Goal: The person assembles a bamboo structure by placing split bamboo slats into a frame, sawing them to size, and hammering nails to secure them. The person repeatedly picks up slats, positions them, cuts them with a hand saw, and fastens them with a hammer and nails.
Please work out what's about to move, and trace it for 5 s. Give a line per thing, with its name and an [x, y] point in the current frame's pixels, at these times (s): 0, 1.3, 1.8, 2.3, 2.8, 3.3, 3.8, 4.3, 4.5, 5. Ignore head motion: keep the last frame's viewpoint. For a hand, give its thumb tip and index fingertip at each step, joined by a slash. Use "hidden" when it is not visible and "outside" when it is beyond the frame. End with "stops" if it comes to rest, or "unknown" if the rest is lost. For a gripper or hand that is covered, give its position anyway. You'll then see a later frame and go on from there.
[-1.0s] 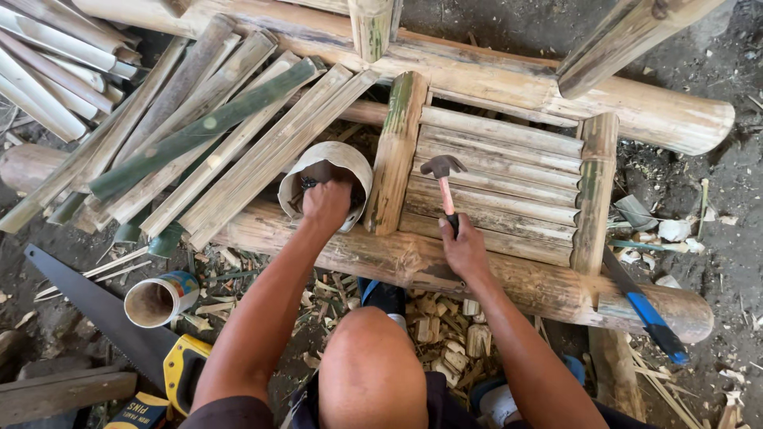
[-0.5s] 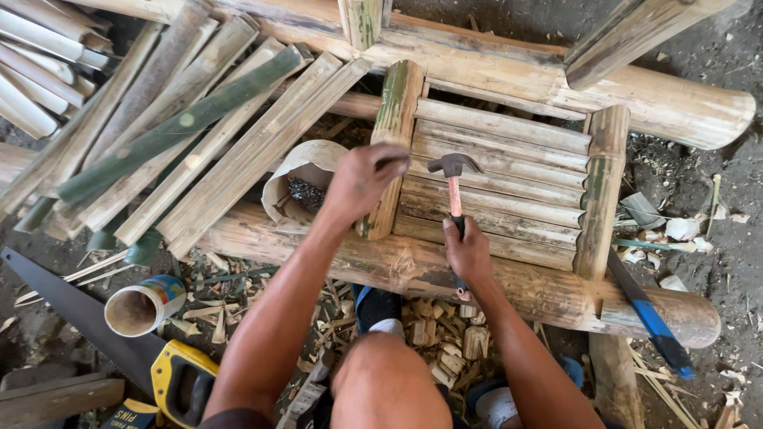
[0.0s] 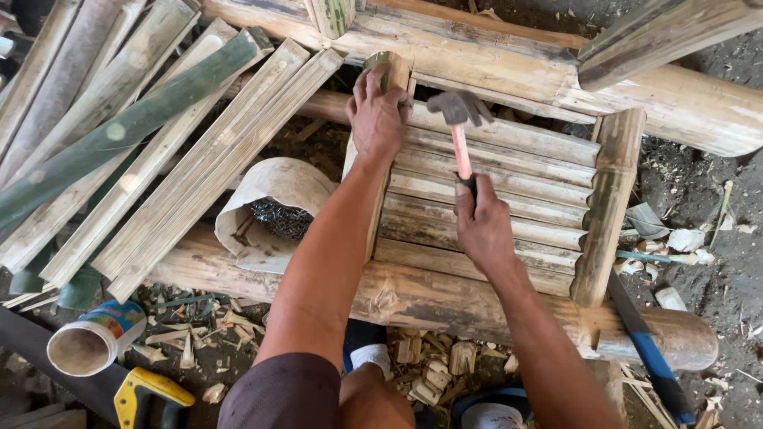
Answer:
claw hammer: [463, 161] [453, 150] [460, 162] [452, 230] stops
green-backed split bamboo slat: [117, 131] [117, 131] [117, 131] [117, 131] [135, 150] [435, 150] [554, 129] [540, 129] [533, 124] [540, 127]
left hand: [404, 112]/[405, 101] [385, 112]/[384, 80] [384, 108]/[382, 72] [248, 119]/[251, 106] [124, 149]/[130, 143] [435, 175]/[454, 127] [542, 145]/[564, 108] [539, 146]/[562, 113] [563, 155]/[587, 115] [577, 160]/[586, 120]
right hand: [460, 187]/[467, 187] [446, 178]/[454, 172] [460, 187]/[471, 178] [341, 231]/[342, 221] [259, 265]/[260, 254] [525, 173]/[517, 176] [616, 156]/[609, 159] [603, 156]/[592, 162] [599, 145]/[590, 153] [627, 230]/[613, 240]

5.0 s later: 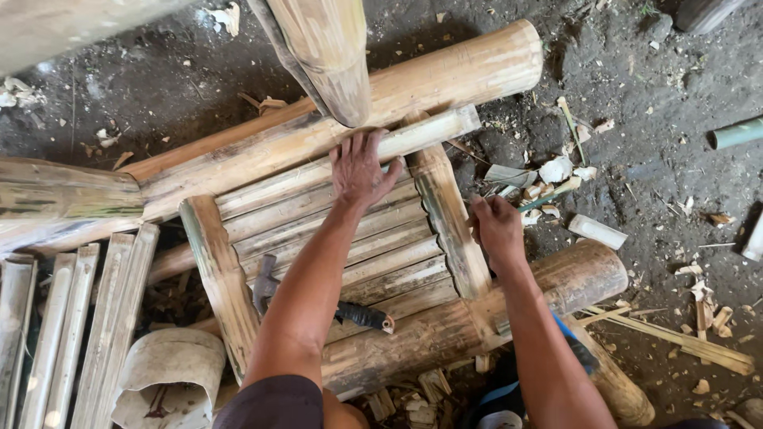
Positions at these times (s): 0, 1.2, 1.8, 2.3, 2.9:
green-backed split bamboo slat: [349, 161] [448, 279] [471, 318] [481, 321] [519, 335]
blue-handled hand saw: [564, 331] [572, 307] [545, 326] [548, 319] [585, 292]
left hand: [398, 165]/[380, 130] [523, 296]/[507, 258] [531, 329]/[515, 286] [479, 351]/[462, 296] [500, 384]/[492, 368]
right hand: [476, 197]/[473, 211] [557, 365]/[573, 341] [548, 370]/[562, 349] [549, 360]/[565, 352] [574, 344]/[593, 330]

